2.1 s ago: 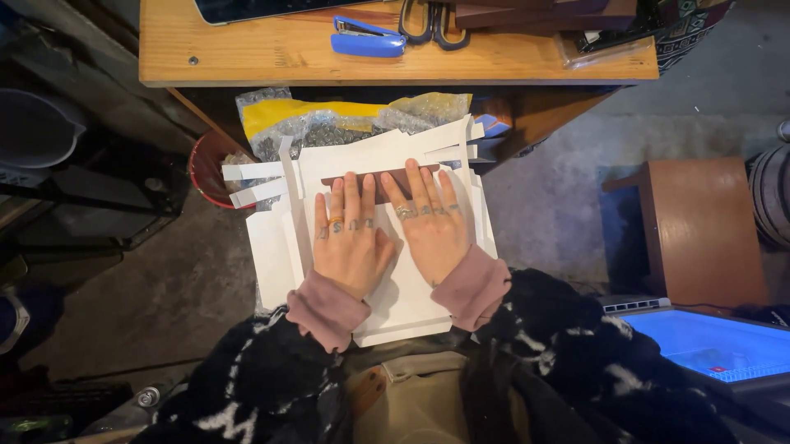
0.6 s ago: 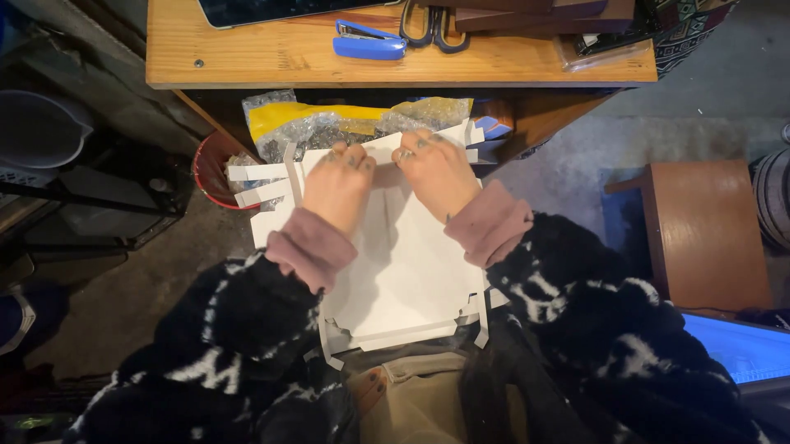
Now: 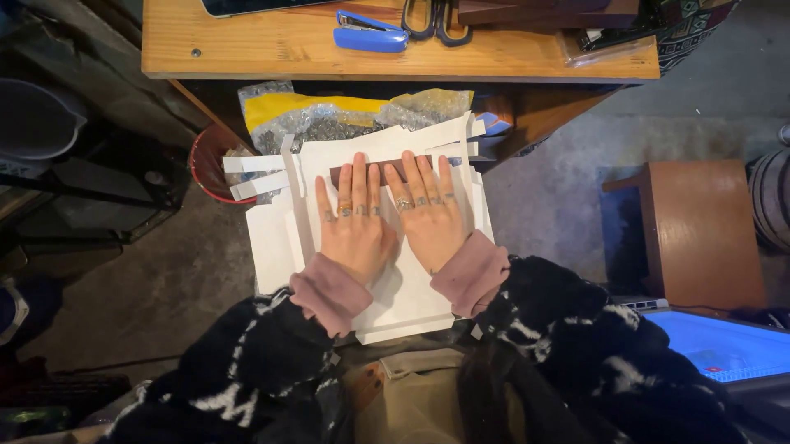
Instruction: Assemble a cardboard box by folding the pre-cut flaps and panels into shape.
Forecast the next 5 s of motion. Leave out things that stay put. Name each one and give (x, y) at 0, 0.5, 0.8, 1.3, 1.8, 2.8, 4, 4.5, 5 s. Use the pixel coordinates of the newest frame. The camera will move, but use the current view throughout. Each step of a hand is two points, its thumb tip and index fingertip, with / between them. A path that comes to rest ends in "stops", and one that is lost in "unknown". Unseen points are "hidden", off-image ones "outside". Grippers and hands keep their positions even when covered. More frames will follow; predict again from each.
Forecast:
left hand: (381, 217)/(376, 164) (375, 208)/(369, 163) (366, 175)/(375, 169) (364, 151)/(368, 137) (369, 188)/(373, 187) (370, 178)/(332, 146) (387, 234)/(400, 179) (342, 208)/(284, 177) (323, 234)/(293, 211)
right hand: (410, 195)/(386, 166) (424, 200)/(413, 154) (401, 169)/(405, 165) (395, 144)/(397, 130) (399, 177)/(406, 188) (403, 171)/(464, 100) (466, 208)/(487, 171) (469, 209)/(477, 178) (468, 212)/(475, 180)

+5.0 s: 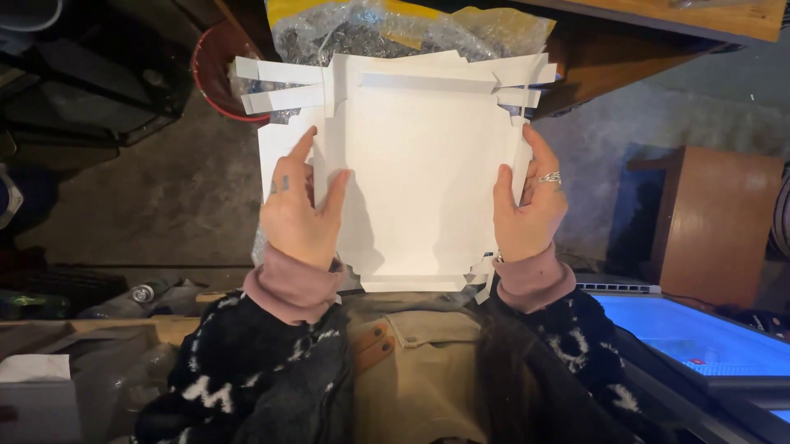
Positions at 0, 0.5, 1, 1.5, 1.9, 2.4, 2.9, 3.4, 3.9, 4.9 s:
white and brown cardboard box blank: (422, 180) (419, 179) (419, 183) (421, 183) (419, 187) (415, 184) (414, 181) (417, 165) stops
left hand: (342, 169)/(312, 136) (348, 182)/(347, 174) (346, 182)/(351, 171) (343, 188)/(327, 158) (346, 192)/(332, 168) (347, 177)/(339, 178) (349, 173)/(339, 155) (353, 185)/(352, 139) (345, 194)/(351, 135) (352, 185)/(362, 133)
right hand: (510, 169)/(531, 132) (495, 180)/(512, 163) (490, 178)/(489, 170) (498, 185)/(522, 156) (490, 189)/(507, 170) (479, 190)/(499, 154) (475, 178)/(477, 185) (477, 183)/(484, 132) (478, 185)/(485, 129) (478, 181)/(497, 125)

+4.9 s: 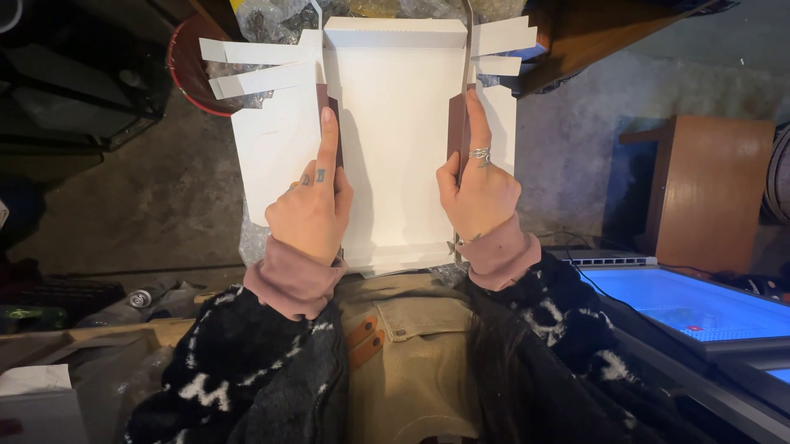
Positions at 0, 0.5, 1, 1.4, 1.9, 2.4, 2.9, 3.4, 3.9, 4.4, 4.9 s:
left hand: (332, 173)/(336, 117) (334, 172)/(336, 119) (334, 172)/(334, 119) (329, 172)/(335, 118) (328, 143)/(312, 123) (328, 134)/(315, 63) (316, 132)/(312, 70) (310, 126)/(307, 73) (317, 124)/(308, 66) (312, 117)/(309, 73) (304, 115)/(301, 64)
right hand: (462, 160)/(476, 100) (457, 159)/(473, 99) (454, 158)/(471, 95) (457, 159)/(471, 98) (467, 139)/(486, 75) (460, 122)/(493, 65) (477, 122)/(486, 70) (486, 121)/(492, 77) (476, 121)/(474, 83) (472, 126)/(472, 82) (457, 124)/(417, 28)

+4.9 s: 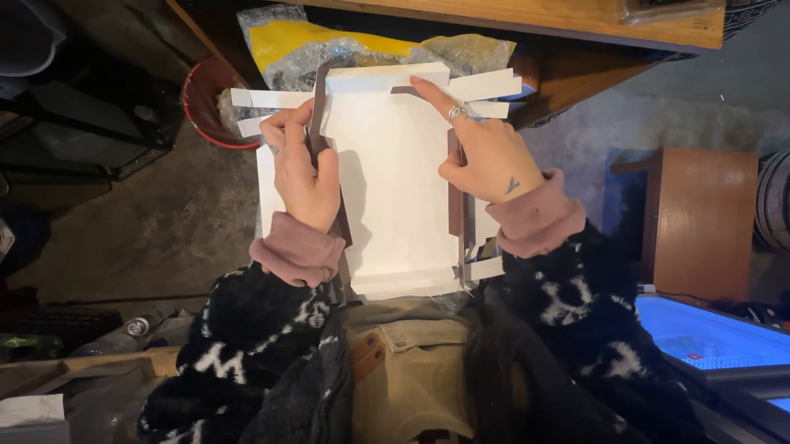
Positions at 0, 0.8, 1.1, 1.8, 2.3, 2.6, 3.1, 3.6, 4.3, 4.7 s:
white and brown cardboard box blank: (395, 183) (397, 184) (395, 180) (394, 168) (396, 164) stops
left hand: (317, 152)/(316, 108) (345, 133)/(368, 101) (379, 118)/(389, 109) (381, 113)/(379, 114) (379, 116)/(379, 119) (378, 115)/(380, 118) (379, 117)/(377, 123) (382, 117)/(380, 126) (386, 118)/(387, 126) (381, 114)/(393, 110)
right hand: (455, 160)/(419, 79) (437, 119)/(428, 94) (421, 97)/(417, 92) (410, 102)/(412, 108) (412, 97)/(414, 109) (411, 100)/(413, 112) (413, 103)/(416, 119) (409, 99)/(410, 111) (408, 101)/(410, 118) (409, 99)/(413, 118)

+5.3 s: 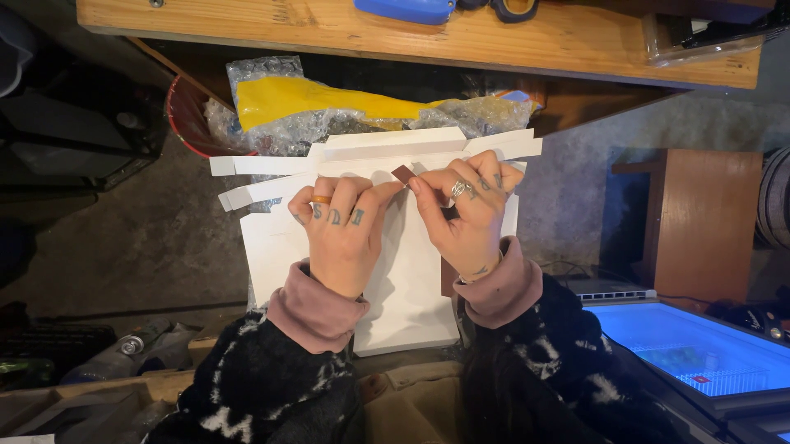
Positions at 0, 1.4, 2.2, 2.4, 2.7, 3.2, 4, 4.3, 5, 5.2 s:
right hand: (412, 177)/(415, 191) (415, 177)/(416, 186) (412, 181)/(419, 195) (412, 181)/(418, 197) (414, 180)/(418, 196) (412, 180)/(419, 198) (427, 187)/(415, 199) (427, 184)/(414, 195) (428, 186)/(419, 194) (421, 180)/(406, 179)

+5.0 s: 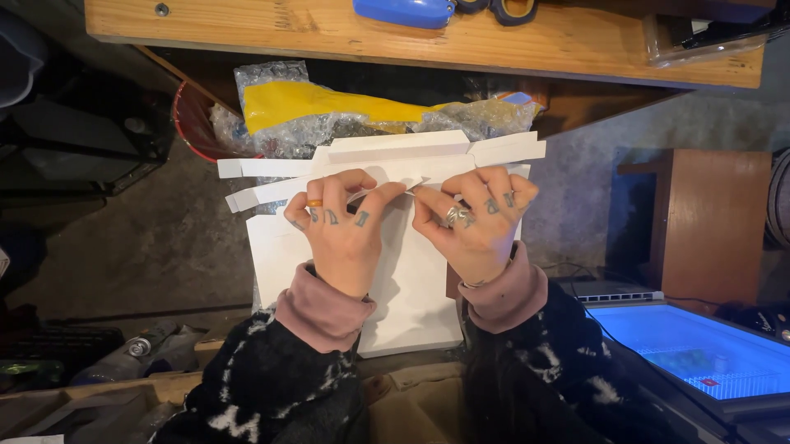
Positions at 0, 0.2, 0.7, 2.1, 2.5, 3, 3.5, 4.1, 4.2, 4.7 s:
white and brown cardboard box blank: (404, 244) (404, 245) (403, 246) (406, 244) (405, 244) (406, 245) (407, 249) (408, 260) (404, 264) (405, 266)
left hand: (382, 185)/(397, 186) (378, 184)/(396, 182) (377, 183)/(398, 172) (414, 201)/(404, 186) (407, 196)/(398, 159) (395, 195)/(409, 173) (384, 193)/(398, 174) (348, 219)/(373, 174) (336, 229)/(339, 177) (339, 234)/(298, 197)
right hand: (432, 187)/(423, 195) (425, 181)/(410, 180) (420, 182)/(409, 179) (433, 188)/(423, 211) (429, 186)/(429, 167) (423, 185)/(425, 182) (427, 184)/(427, 187) (438, 199)/(435, 174) (451, 208)/(465, 172) (465, 222)/(483, 185)

